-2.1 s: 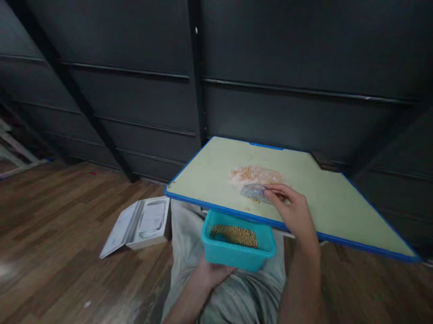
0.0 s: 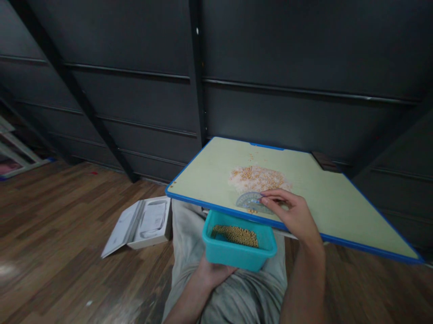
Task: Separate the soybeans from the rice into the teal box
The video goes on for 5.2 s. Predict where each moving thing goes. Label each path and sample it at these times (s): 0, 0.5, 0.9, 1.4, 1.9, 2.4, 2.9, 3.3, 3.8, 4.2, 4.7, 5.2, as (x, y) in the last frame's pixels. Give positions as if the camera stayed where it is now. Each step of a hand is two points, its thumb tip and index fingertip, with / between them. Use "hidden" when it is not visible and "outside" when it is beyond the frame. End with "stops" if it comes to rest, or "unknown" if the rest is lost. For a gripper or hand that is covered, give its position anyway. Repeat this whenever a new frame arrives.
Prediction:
clear plastic protractor: (250, 201) (250, 201) (250, 202) (249, 203) (249, 201) (251, 196) (247, 200) (247, 205) (253, 191) (254, 191) (264, 182) (272, 181)
right hand: (261, 199)/(260, 197) (261, 201)/(260, 199) (261, 201)/(259, 199) (261, 203)/(260, 200) (260, 201)/(259, 198) (262, 197)/(260, 195) (259, 200)/(256, 198) (260, 205)/(257, 201) (265, 191)/(262, 189) (266, 193)/(263, 190) (278, 185)/(278, 184) (281, 185)/(282, 184)

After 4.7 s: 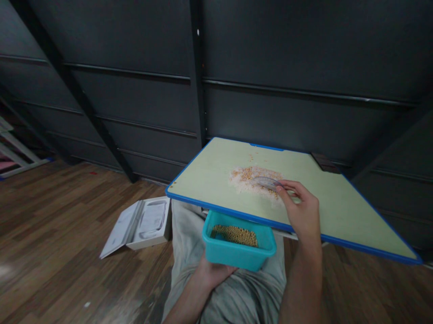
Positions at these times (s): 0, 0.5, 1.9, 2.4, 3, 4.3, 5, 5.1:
clear plastic protractor: (265, 183) (272, 181) (261, 185) (259, 188) (255, 189) (253, 196) (248, 204) (248, 206)
right hand: (278, 186)/(278, 185) (281, 186)/(282, 184) (272, 190)/(272, 188) (270, 192)/(269, 189) (267, 193)/(265, 189) (265, 198)/(263, 195) (261, 206)/(258, 202) (260, 207)/(258, 203)

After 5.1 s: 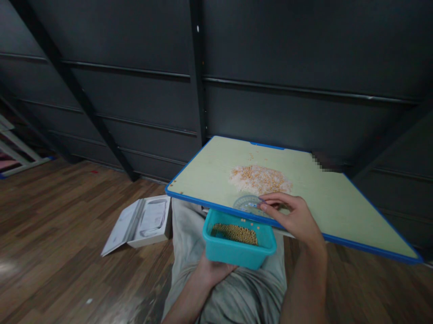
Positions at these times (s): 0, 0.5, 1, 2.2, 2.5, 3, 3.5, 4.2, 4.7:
clear plastic protractor: (248, 204) (259, 190) (262, 184) (260, 187) (259, 187) (256, 190) (252, 198) (254, 190) (254, 191)
right hand: (260, 206)/(258, 202) (270, 191)/(269, 190) (275, 187)/(274, 186) (271, 189)/(270, 187) (270, 189)/(270, 188) (268, 191)/(267, 189) (263, 199)/(262, 197) (267, 194)/(265, 192) (266, 194)/(263, 189)

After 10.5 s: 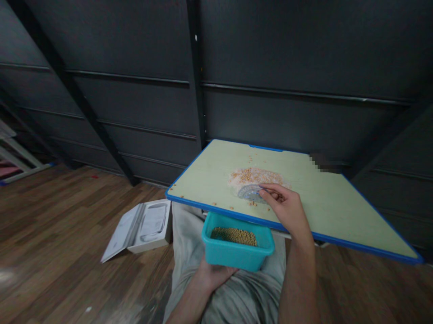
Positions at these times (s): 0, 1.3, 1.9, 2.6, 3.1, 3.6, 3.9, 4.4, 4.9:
clear plastic protractor: (250, 193) (250, 195) (250, 199) (246, 204) (245, 204) (254, 197) (252, 200) (242, 201) (245, 199)
right hand: (260, 192)/(257, 188) (258, 193)/(257, 190) (257, 196)/(256, 194) (254, 202)/(254, 200) (255, 203)/(255, 202) (263, 196)/(265, 197) (260, 200)/(262, 201) (252, 202)/(249, 198) (254, 197)/(253, 198)

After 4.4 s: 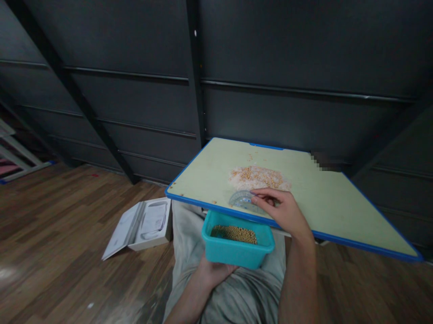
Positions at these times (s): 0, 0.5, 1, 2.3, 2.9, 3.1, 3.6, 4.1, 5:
clear plastic protractor: (242, 199) (245, 197) (274, 174) (284, 183) (270, 179) (269, 180) (268, 185) (264, 188) (257, 196)
left hand: (233, 233)/(239, 227) (232, 233)/(237, 229) (231, 234)/(235, 233) (228, 234)/(231, 232) (224, 230)/(231, 230) (222, 228)/(231, 231) (223, 231)/(231, 231) (228, 235)/(230, 234) (225, 226)/(238, 225)
right hand: (252, 200)/(249, 196) (254, 195)/(253, 196) (284, 177)/(285, 176) (290, 183)/(293, 185) (277, 183)/(278, 184) (277, 183)/(278, 183) (277, 184)/(275, 183) (274, 187)/(271, 185) (267, 194)/(266, 193)

